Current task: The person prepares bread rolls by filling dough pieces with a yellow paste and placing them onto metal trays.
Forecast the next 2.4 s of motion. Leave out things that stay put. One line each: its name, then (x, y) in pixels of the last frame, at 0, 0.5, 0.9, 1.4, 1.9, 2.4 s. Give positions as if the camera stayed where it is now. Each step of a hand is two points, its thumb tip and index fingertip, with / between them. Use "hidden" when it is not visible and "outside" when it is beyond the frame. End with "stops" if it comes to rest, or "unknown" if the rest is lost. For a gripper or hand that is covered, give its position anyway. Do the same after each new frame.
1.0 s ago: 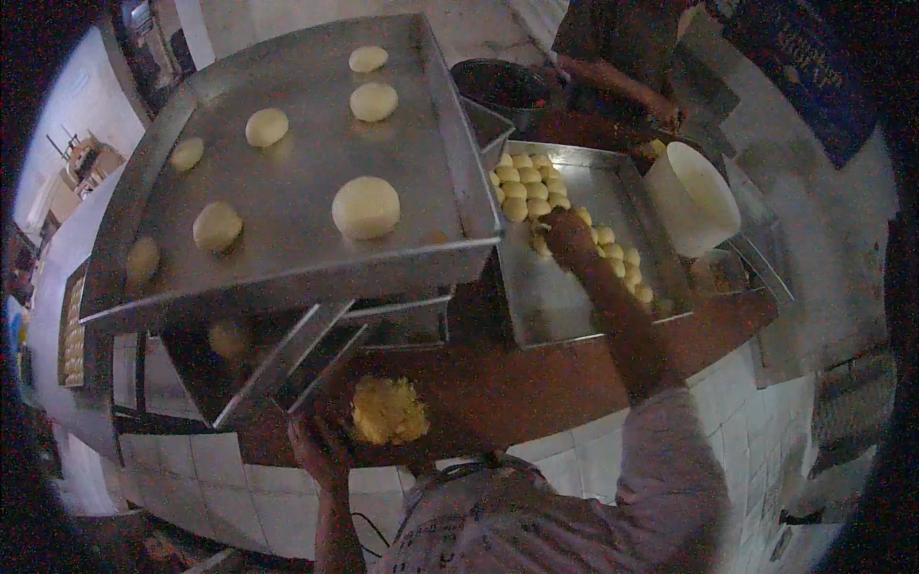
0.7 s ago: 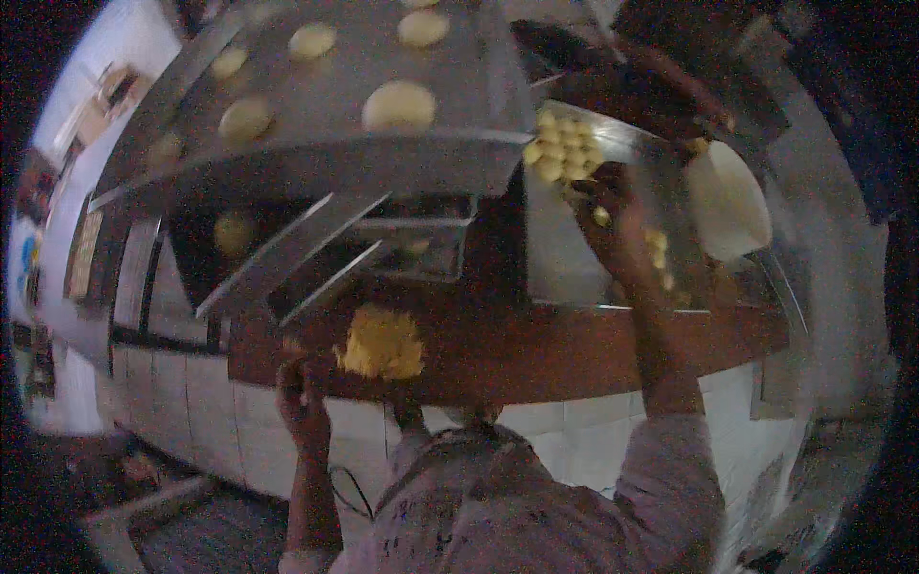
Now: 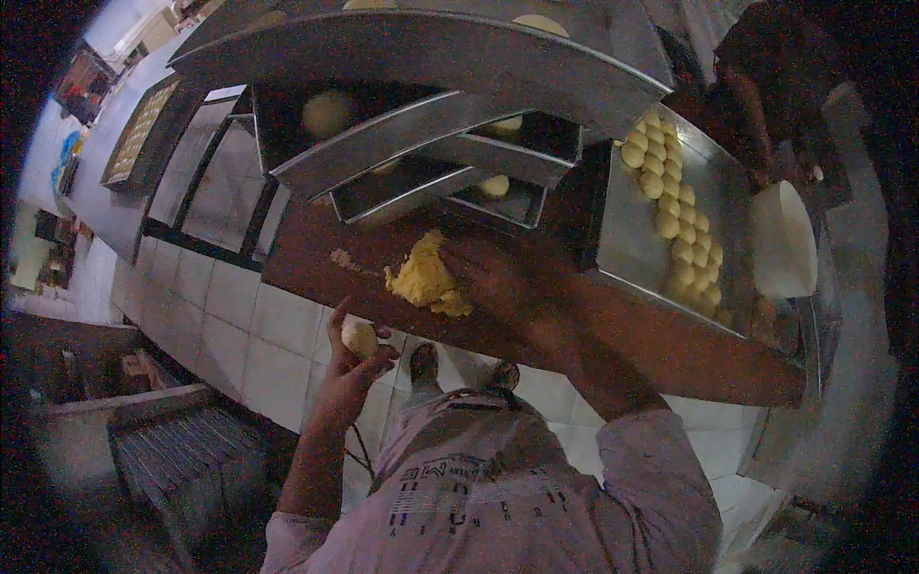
pale dough ball: (359, 337) (463, 275) (514, 274) (500, 283) (518, 299) (500, 307)
left hand: (372, 337)/(370, 319) (463, 281)/(463, 264) (497, 318)/(507, 284) (507, 293)/(504, 248) (510, 274)/(513, 272) (512, 286)/(508, 280)
right hand: (452, 267)/(443, 242) (529, 289)/(523, 277) (538, 316)/(545, 278) (518, 325)/(515, 303) (541, 316)/(549, 294) (532, 324)/(535, 308)

